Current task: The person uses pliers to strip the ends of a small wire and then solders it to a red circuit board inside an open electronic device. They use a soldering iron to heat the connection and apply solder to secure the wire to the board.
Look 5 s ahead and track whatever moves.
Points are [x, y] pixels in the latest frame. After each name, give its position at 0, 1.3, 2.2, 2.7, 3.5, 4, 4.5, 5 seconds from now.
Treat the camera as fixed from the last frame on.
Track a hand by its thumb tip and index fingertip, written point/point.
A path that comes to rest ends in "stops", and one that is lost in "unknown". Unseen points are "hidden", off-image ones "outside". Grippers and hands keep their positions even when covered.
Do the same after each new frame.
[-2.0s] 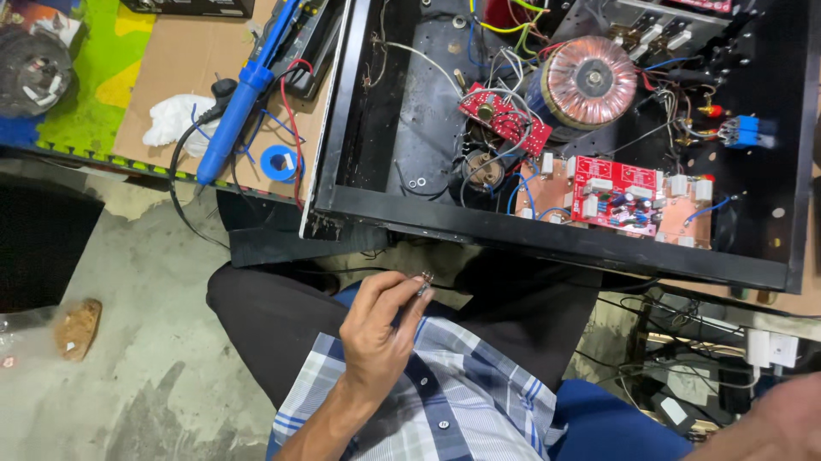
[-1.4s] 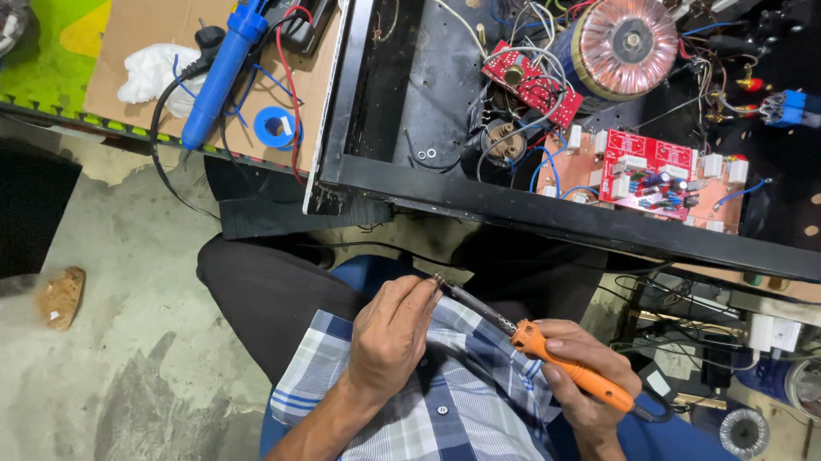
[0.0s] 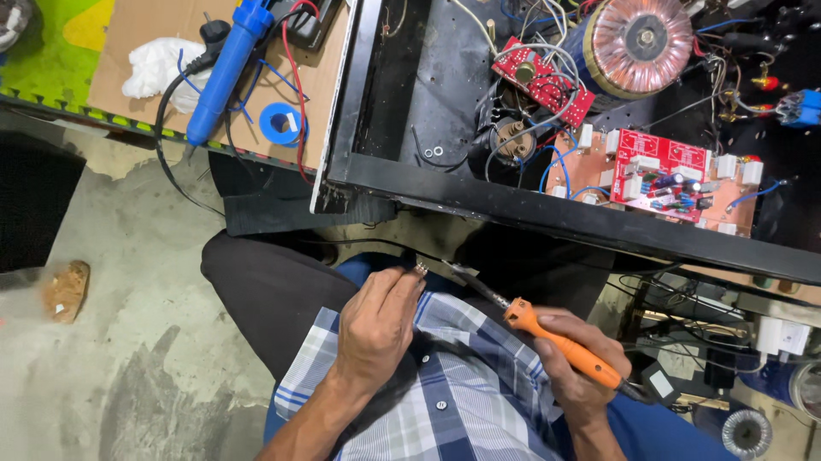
small metal potentiometer: [421, 269] [420, 272] [428, 270] [432, 265] [432, 269] [419, 268] [429, 280] [433, 283]
orange-handled soldering iron: [532, 321] [544, 304] [519, 328] [547, 317] [539, 339] [561, 325] [551, 333] [546, 334]
right hand: [540, 339]/[545, 321] [536, 316]/[546, 302] [522, 343]/[528, 323] [554, 333]/[557, 317] [549, 352]/[548, 334] [578, 345]/[575, 321] [574, 354]/[570, 329] [565, 357]/[561, 331]

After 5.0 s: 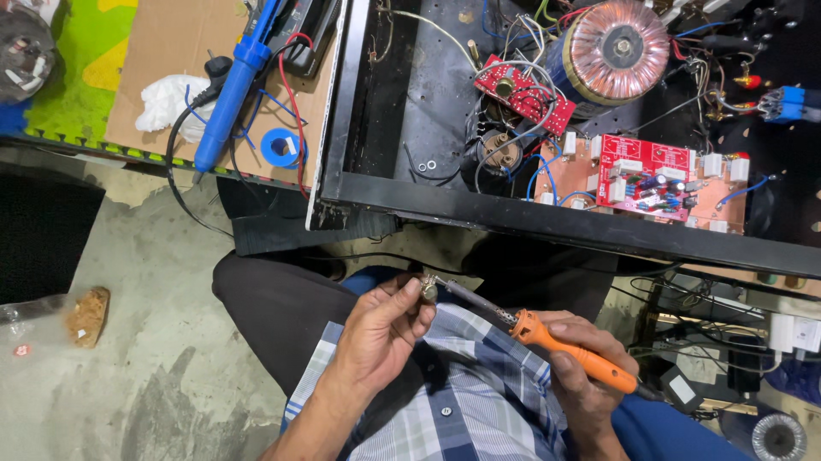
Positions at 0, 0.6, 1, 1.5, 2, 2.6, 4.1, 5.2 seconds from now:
small metal potentiometer: [428, 288] [426, 289] [416, 288] [420, 285] [423, 287] [414, 284] [443, 274] [447, 279]
orange-handled soldering iron: [538, 333] [534, 336] [528, 308] [524, 329] [524, 328] [532, 309] outside hidden
left hand: [417, 285]/[422, 284] [414, 284]/[422, 288] [404, 286]/[409, 282] [409, 287]/[416, 283] [412, 285]/[422, 289] [405, 285]/[412, 284] [437, 272]/[440, 266] [447, 284]/[445, 273]
right hand: [556, 355]/[553, 329] [546, 355]/[546, 336] [527, 318]/[533, 306] [538, 351]/[540, 330] [538, 348]/[535, 326] [543, 325]/[546, 308] outside [799, 235]/[817, 227]

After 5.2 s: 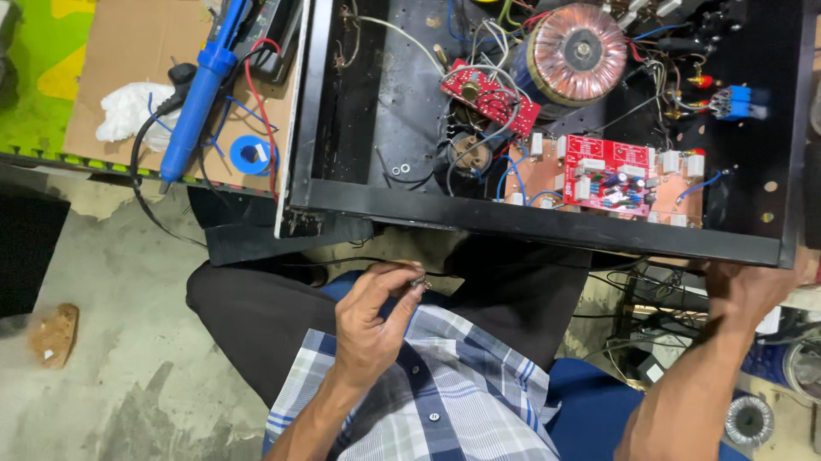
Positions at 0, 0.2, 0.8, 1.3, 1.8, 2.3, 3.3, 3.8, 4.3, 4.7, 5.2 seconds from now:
small metal potentiometer: [422, 283] [413, 280] [424, 284] [431, 292] [437, 297] [436, 291] [442, 297] [447, 296] [449, 292] stops
green and yellow pliers: hidden hidden [494, 342] [470, 344] [472, 349] [473, 350] [471, 354] [477, 354] [479, 355] [477, 355] [484, 346]
left hand: [422, 288]/[420, 277] [414, 287]/[415, 274] [423, 286]/[428, 277] [427, 295]/[435, 281] [431, 299]/[441, 285] [423, 293]/[440, 281] [437, 296]/[448, 289] [442, 297]/[455, 289] [446, 295]/[457, 287] [447, 295]/[458, 287] [443, 291]/[453, 281]
right hand: [754, 229]/[770, 221] [781, 243]/[779, 233] [482, 377]/[475, 373] [477, 376]/[458, 366] [472, 365]/[472, 371] [483, 396]/[477, 394] [482, 401]/[487, 398] [484, 400]/[490, 398] [484, 395]/[487, 396] [485, 397]/[492, 396] [489, 388]/[475, 385]

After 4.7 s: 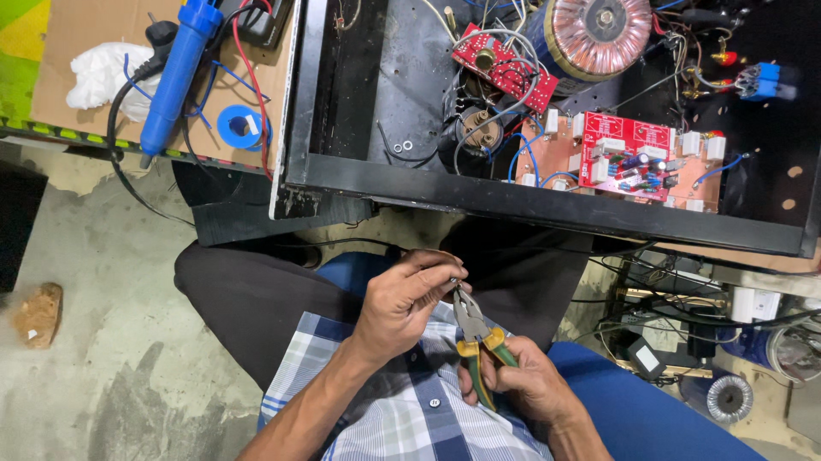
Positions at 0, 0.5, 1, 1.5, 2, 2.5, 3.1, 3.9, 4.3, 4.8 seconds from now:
small metal potentiometer: [455, 280] [454, 276] [452, 275] [458, 278] [457, 276] [429, 256] [435, 282] [450, 25] [429, 54] hidden
green and yellow pliers: [480, 342] [487, 333] [485, 328] [488, 333] [488, 332] [585, 369] [790, 215] hidden hidden hidden
narrow red circuit board with grey wires: [505, 68] [505, 68] [505, 68] [505, 68] [505, 68] [505, 68] [505, 68] [505, 68] [480, 49] [502, 51]
left hand: [453, 283]/[465, 274] [448, 278]/[459, 267] [449, 277]/[455, 265] [452, 276]/[463, 266] [451, 275]/[462, 264] [426, 258]/[433, 245] [428, 280]/[441, 270] [446, 21]/[442, 34] [433, 61]/[429, 57] [453, 44]/[464, 40]
right hand: [488, 385]/[495, 384] [491, 375]/[477, 373] [496, 357]/[483, 351] [498, 356]/[485, 348] [494, 355]/[480, 349] [566, 380]/[565, 367] [783, 251]/[789, 229] outside [471, 88]/[474, 4] [484, 52]/[477, 4]

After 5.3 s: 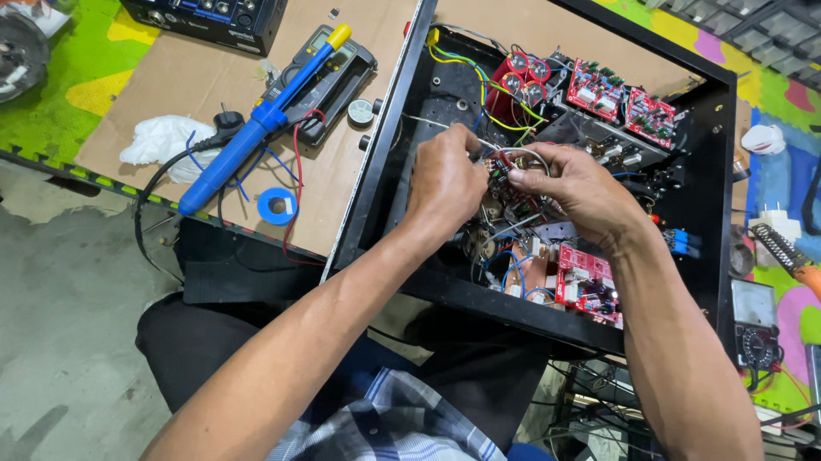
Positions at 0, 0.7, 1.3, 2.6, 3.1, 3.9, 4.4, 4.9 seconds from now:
left hand: [474, 166]/[477, 153] [483, 159]/[485, 149] [487, 164]/[485, 155] [488, 169]/[483, 161] [487, 168]/[483, 158] [485, 164]/[482, 149] [491, 166]/[486, 154] [494, 166]/[494, 155]
right hand: [505, 182]/[497, 161] [508, 179]/[498, 162] [507, 174]/[499, 159] [508, 172]/[500, 160] [509, 171]/[501, 155] [510, 169]/[499, 158] stops

